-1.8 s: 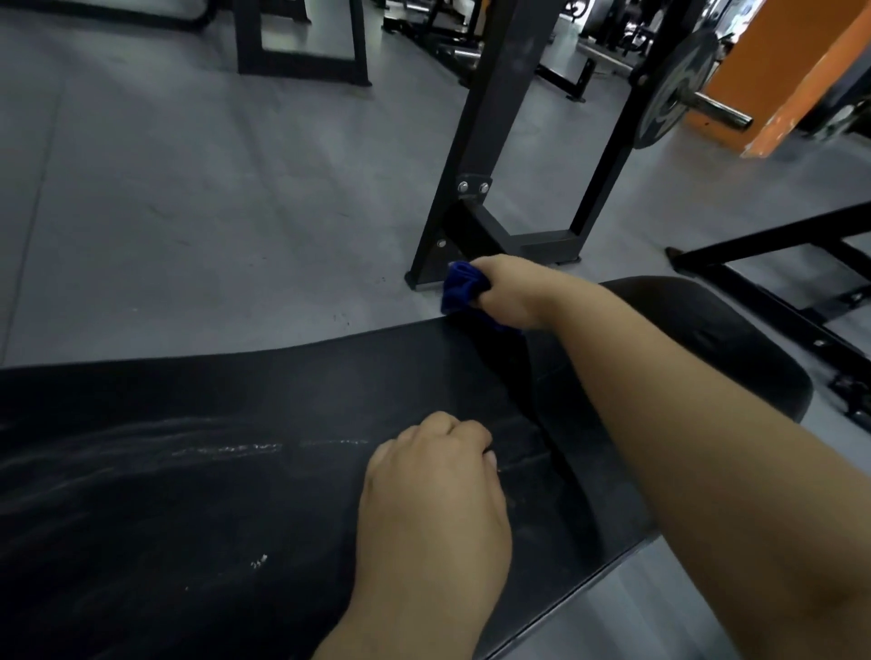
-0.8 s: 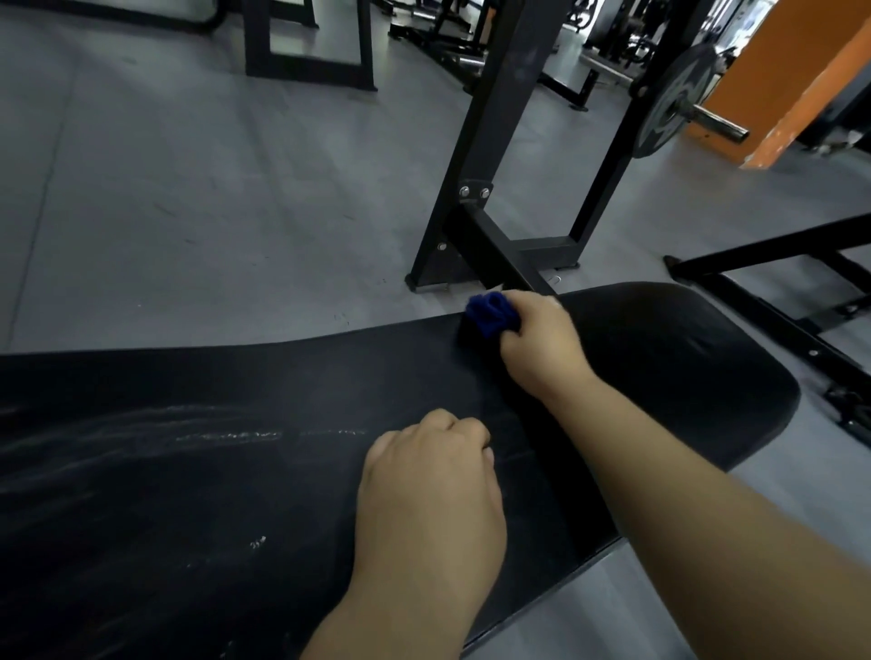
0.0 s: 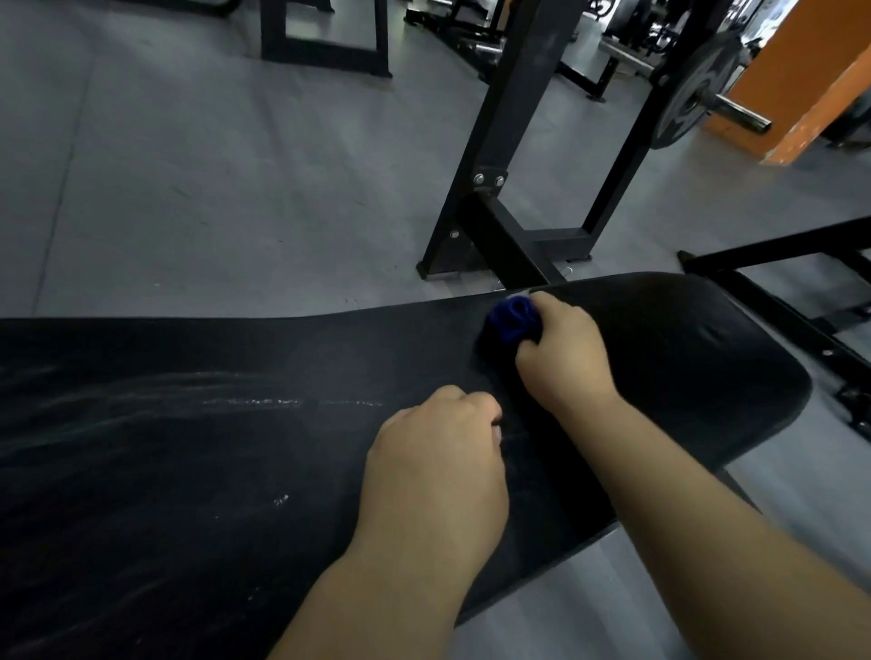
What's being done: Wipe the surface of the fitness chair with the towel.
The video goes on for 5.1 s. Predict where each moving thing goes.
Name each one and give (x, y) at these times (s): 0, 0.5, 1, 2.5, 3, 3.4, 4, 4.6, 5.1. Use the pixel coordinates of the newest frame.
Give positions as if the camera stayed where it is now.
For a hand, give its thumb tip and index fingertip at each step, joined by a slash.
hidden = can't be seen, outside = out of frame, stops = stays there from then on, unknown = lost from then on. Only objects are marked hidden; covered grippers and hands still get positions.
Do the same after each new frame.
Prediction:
blue towel: (513, 321) (496, 346) (548, 365) (529, 393) (542, 409) (548, 426) (523, 484) (588, 488) (538, 552)
left hand: (499, 408)/(508, 405) (484, 419)/(532, 387) (471, 428)/(486, 423) (453, 492)/(439, 465) (420, 537)/(446, 525) (381, 559)/(403, 551) (373, 575)/(403, 560) (367, 555)/(401, 532) (377, 557)/(405, 534)
right hand: (530, 337)/(519, 297) (524, 366)/(493, 326) (573, 383)/(547, 349) (559, 416)/(525, 372) (565, 439)/(547, 380) (572, 455)/(550, 400) (561, 518)/(517, 469) (614, 524)/(590, 463) (561, 598)/(534, 524)

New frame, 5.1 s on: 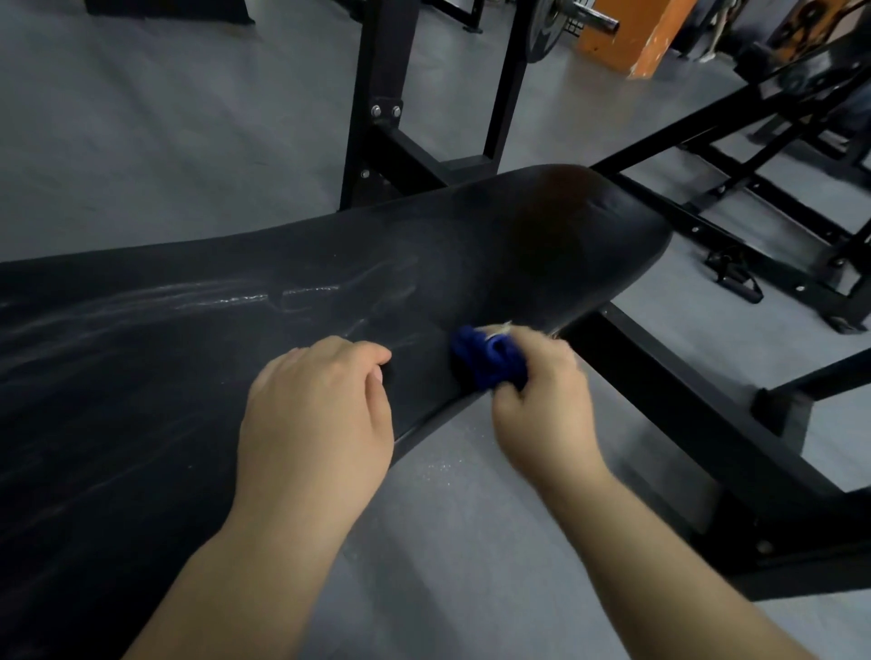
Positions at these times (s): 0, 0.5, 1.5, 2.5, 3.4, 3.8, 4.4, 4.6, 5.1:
blue towel: (489, 357) (475, 343) (466, 282) (368, 283) (356, 254) (335, 228) (357, 191) (306, 201) (269, 204)
left hand: (367, 372)/(385, 360) (371, 384)/(387, 372) (354, 363)/(375, 350) (334, 364)/(356, 332) (324, 357)/(366, 310) (329, 334)/(360, 302) (343, 380)/(364, 330) (302, 348)/(342, 285) (303, 354)/(343, 306)
right hand: (511, 383)/(481, 336) (505, 360)/(468, 322) (483, 298)/(466, 250) (398, 300)/(359, 263) (385, 264)/(348, 224) (358, 239)/(331, 207) (370, 210)/(354, 173) (330, 216)/(309, 193) (298, 214)/(272, 202)

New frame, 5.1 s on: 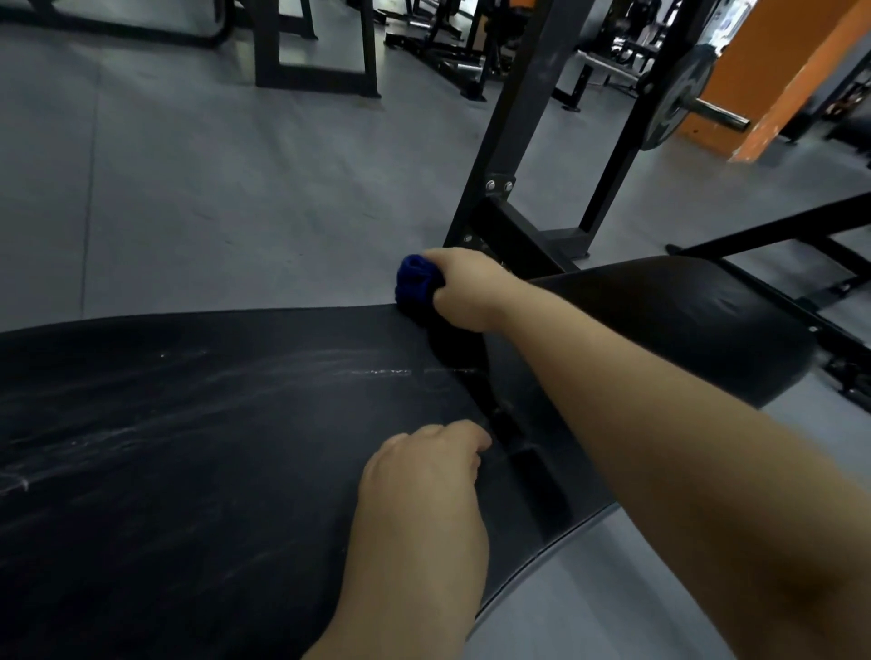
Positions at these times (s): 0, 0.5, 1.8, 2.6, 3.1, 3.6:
blue towel: (416, 282) (421, 282) (475, 352) (512, 421) (536, 454) (524, 548)
left hand: (455, 450)/(497, 405) (452, 484)/(500, 438) (392, 461)/(437, 422) (395, 456)/(421, 422) (388, 467)/(432, 417) (422, 480)/(464, 441)
right hand: (443, 294)/(417, 278) (443, 295)/(418, 277) (504, 363)/(470, 316) (544, 444)/(498, 394) (572, 477)/(524, 418) (574, 586)/(508, 529)

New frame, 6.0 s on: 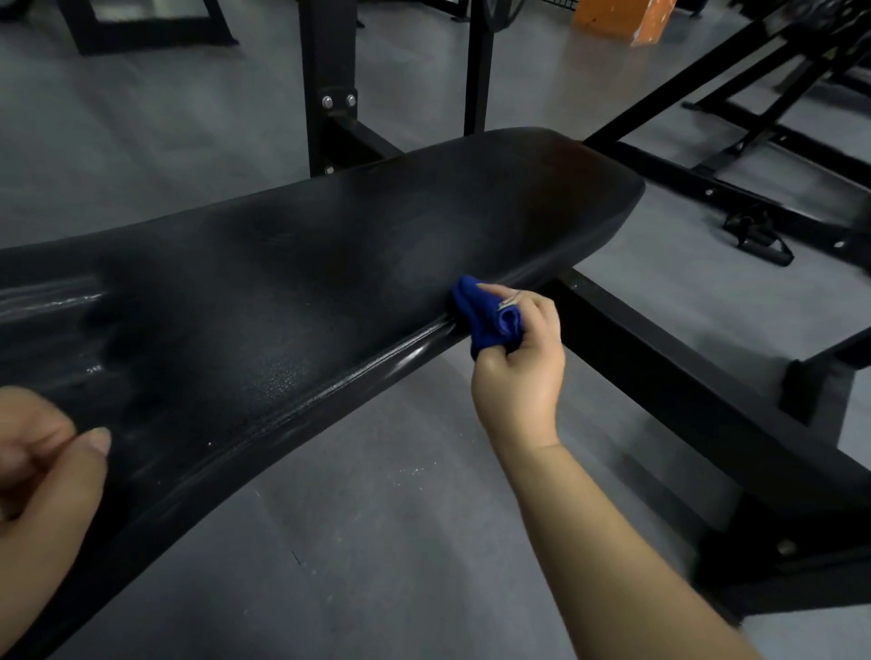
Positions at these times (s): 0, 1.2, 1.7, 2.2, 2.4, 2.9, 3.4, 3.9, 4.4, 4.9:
blue towel: hidden hidden hidden (473, 338) (498, 317) (509, 309) (493, 323) (461, 337) (422, 372) (374, 404)

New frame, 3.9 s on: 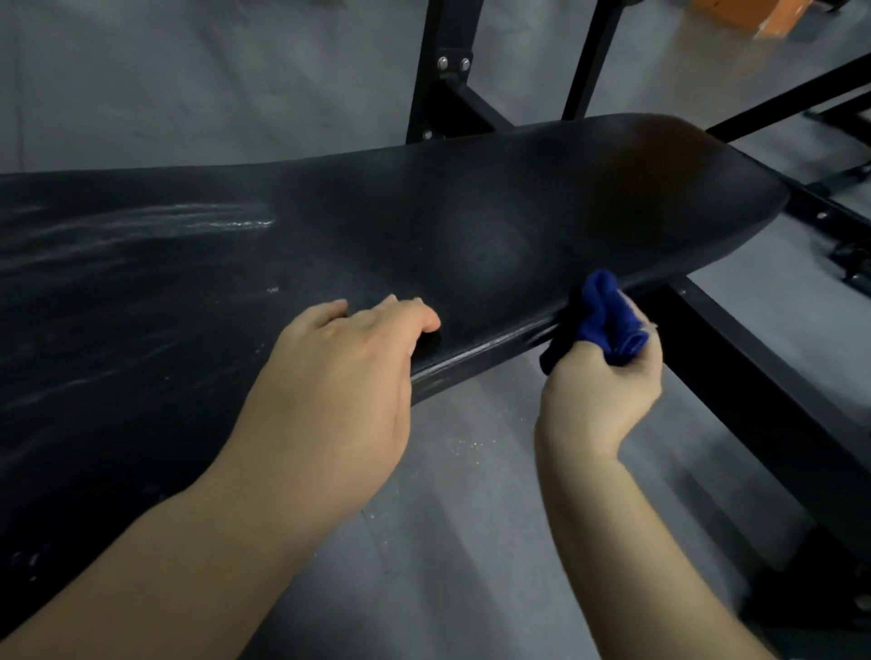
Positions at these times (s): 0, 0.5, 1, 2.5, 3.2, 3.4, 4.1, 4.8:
blue towel: (602, 321) (557, 348) (514, 370) (474, 395) (362, 458) (470, 401) (377, 356) (432, 230)
left hand: (387, 352)/(426, 335) (378, 374)/(426, 335) (381, 324)/(435, 275) (341, 320)/(386, 295) (311, 324)/(361, 296) (281, 310)/(337, 281) (280, 286)/(319, 246) (238, 283)/(259, 242)
right hand: (589, 322)/(610, 287) (544, 363)/(555, 341) (506, 385)/(516, 338) (465, 402)/(470, 365) (366, 466)/(357, 423) (460, 401)/(465, 366) (415, 395)/(359, 337) (455, 255)/(436, 209)

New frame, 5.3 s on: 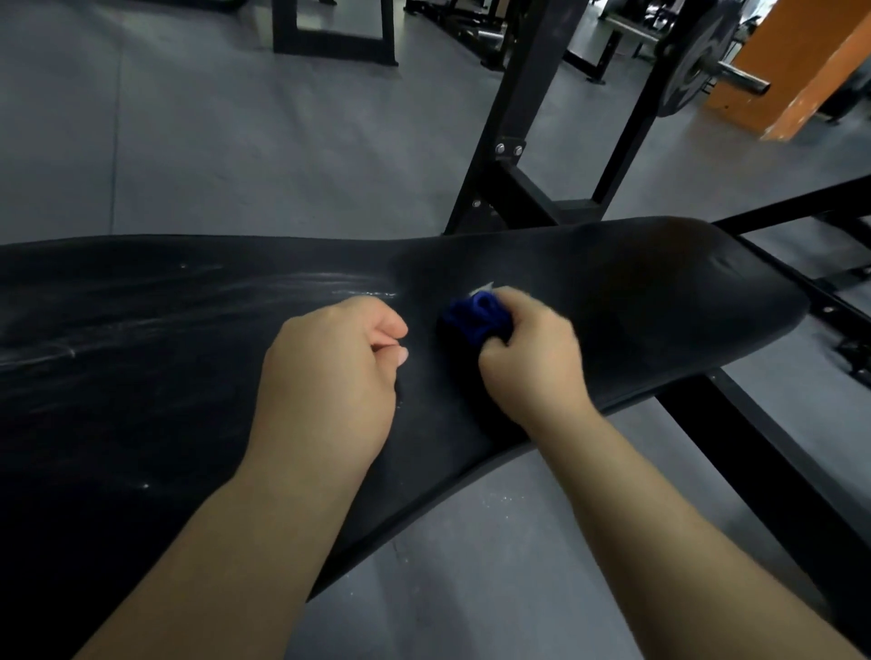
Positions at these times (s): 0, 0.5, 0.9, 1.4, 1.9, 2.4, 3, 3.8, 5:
blue towel: (476, 318) (405, 316) (418, 228) (384, 212) (366, 226) (326, 264) (389, 268) (322, 297) (344, 370)
left hand: (398, 342)/(406, 325) (364, 325)/(377, 298) (317, 362)/(373, 302) (277, 331)/(323, 267) (234, 326)/(276, 279) (253, 322)/(296, 301) (261, 390)/(308, 328) (234, 414)/(244, 391) (233, 401)/(271, 383)
right hand: (499, 339)/(473, 296) (428, 335)/(401, 295) (431, 249)/(424, 230) (395, 228)/(389, 217) (387, 242)/(371, 216) (355, 277)/(328, 245) (413, 277)/(387, 255) (356, 309)/(322, 283) (384, 385)/(337, 349)

